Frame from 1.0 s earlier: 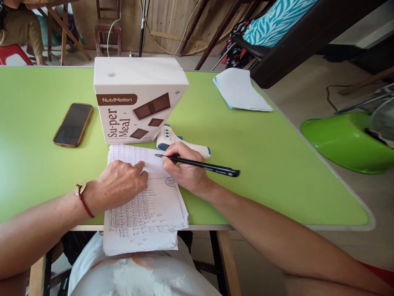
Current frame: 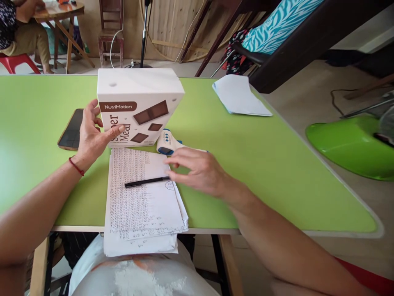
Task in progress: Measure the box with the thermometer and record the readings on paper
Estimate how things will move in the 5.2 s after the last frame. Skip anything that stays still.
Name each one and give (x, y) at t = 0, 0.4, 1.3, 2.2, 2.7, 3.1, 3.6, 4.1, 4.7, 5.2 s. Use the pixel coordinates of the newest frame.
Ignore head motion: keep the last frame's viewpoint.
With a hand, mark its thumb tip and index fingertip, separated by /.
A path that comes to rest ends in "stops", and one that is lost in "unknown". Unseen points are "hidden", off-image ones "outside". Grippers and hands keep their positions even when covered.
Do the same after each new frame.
white NutriMotion Super Meal box: (138, 107) (137, 108) (153, 124) (152, 122) (154, 123) (156, 122) (135, 105) (137, 105) stops
white and blue infrared thermometer: (174, 145) (174, 146) (178, 152) (173, 151) (172, 153) (172, 153) (173, 147) (179, 147) stops
black pen: (148, 181) (148, 181) (148, 181) (148, 181) (148, 181) (148, 181) (148, 181) (148, 181) (152, 164) (190, 165)
left hand: (123, 132)/(104, 101) (125, 139)/(107, 101) (136, 143)/(125, 118) (139, 145)/(129, 121) (139, 145)/(128, 121) (137, 143)/(126, 118) (122, 132)/(109, 103) unknown
right hand: (167, 167)/(163, 167) (177, 156)/(173, 146) (168, 173)/(163, 165) (161, 173)/(158, 164) (160, 176)/(157, 164) (161, 179)/(157, 163) (173, 159)/(169, 139) (181, 155)/(174, 145) (167, 170)/(169, 174) (158, 166)/(158, 166)

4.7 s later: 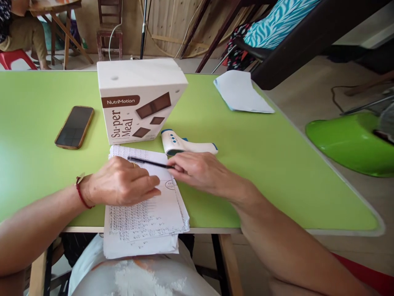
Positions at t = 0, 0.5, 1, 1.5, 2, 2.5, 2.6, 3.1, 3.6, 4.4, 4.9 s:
black pen: (153, 163) (192, 163) (184, 166) (184, 166) (184, 166) (185, 166) (185, 166) (186, 166) (188, 165) (188, 165) (207, 171)
left hand: (158, 188)/(149, 183) (146, 194)/(139, 176) unknown
right hand: (167, 168)/(170, 172) (158, 165)/(158, 165) (156, 165)/(156, 168) (156, 165)/(156, 168) (157, 165)/(157, 168) (157, 165)/(157, 168) (157, 165)/(157, 167) (157, 165)/(158, 168) (159, 164)/(159, 167) (159, 164)/(160, 167) (173, 161)/(170, 165)

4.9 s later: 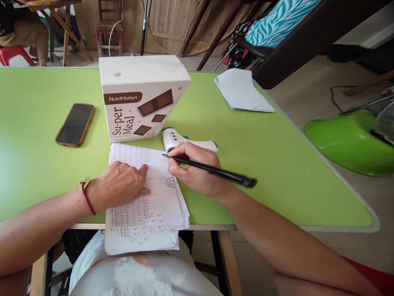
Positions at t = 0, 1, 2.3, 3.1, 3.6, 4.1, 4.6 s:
white NutriMotion Super Meal box: (141, 99) (139, 100) (163, 122) (161, 121) (161, 121) (162, 112) (140, 99)
white and blue infrared thermometer: (182, 141) (179, 144) (200, 143) (202, 142) (202, 142) (205, 144) (178, 143)
black pen: (208, 169) (153, 179) stops
left hand: (145, 189)/(138, 172) (126, 136)/(114, 113) (146, 149)/(131, 139) (143, 150)/(131, 139) (143, 150)/(131, 139) (141, 143)/(130, 130) (125, 131)/(116, 116)
right hand: (174, 158)/(171, 163) (184, 153)/(178, 140) (180, 159)/(181, 162) (177, 160)/(172, 159) (176, 161)/(171, 160) (176, 171)/(171, 160) (178, 155)/(173, 138)

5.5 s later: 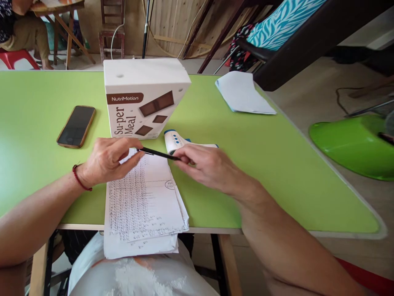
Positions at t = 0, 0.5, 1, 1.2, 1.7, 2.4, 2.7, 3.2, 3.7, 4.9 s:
black pen: (162, 155) (151, 150) (184, 138) (195, 158) (186, 166) (185, 166) (186, 166) (186, 165) (186, 165) (189, 163)
left hand: (142, 153)/(140, 154) (149, 181)/(142, 179) (145, 203)/(144, 175) (147, 201)/(146, 172) (147, 202)/(143, 175) stops
right hand: (174, 162)/(172, 165) (167, 157)/(162, 153) (169, 156)/(170, 159) (164, 161)/(165, 162) (159, 163)/(163, 168) (158, 164)/(162, 169) (159, 163)/(163, 168) (159, 164)/(163, 168) (160, 163)/(163, 168) (162, 163)/(166, 167)

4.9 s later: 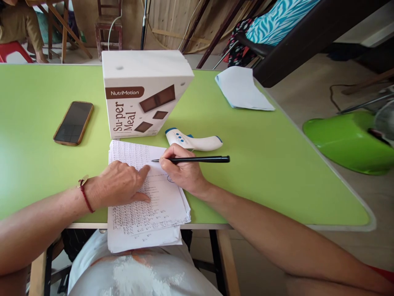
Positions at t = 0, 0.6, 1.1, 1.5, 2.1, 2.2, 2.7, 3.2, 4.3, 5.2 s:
white NutriMotion Super Meal box: (143, 95) (143, 95) (138, 96) (138, 96) (162, 120) (158, 119) (160, 119) (160, 118) (139, 89) (145, 95)
white and blue infrared thermometer: (188, 141) (188, 141) (188, 141) (182, 142) (205, 153) (197, 151) (188, 149) (189, 148) (189, 130) (182, 144)
black pen: (191, 160) (189, 177) (151, 174) stops
left hand: (146, 198)/(140, 172) (148, 176)/(141, 162) (121, 128)/(108, 100) (124, 129)/(112, 109) (138, 148)/(128, 130) (138, 147)/(128, 130) (140, 150)/(127, 131) (139, 149)/(130, 131) (125, 128)/(114, 103) (138, 145)/(137, 143)
right hand: (162, 160)/(167, 164) (182, 158)/(176, 162) (176, 160)/(167, 162) (191, 150)/(180, 138) (186, 182)/(176, 164) (179, 174)/(172, 162) (173, 172)/(168, 162) (172, 171)/(168, 161) (182, 156)/(180, 132) (169, 171)/(168, 175)

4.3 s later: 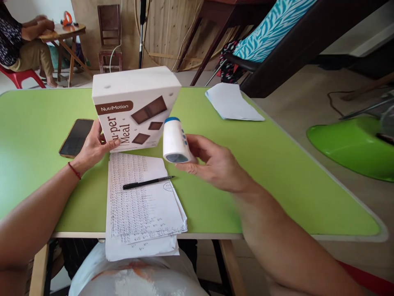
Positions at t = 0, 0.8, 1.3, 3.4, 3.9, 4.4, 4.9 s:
white and blue infrared thermometer: (177, 144) (172, 157) stops
black pen: (148, 182) (146, 183) (193, 171) (182, 176) stops
left hand: (123, 142)/(114, 121) (134, 157)/(133, 156) (145, 198)/(143, 185) unknown
right hand: (174, 167)/(173, 145) (166, 181)/(166, 185) (162, 174)/(165, 174) (155, 174)/(159, 178) stops

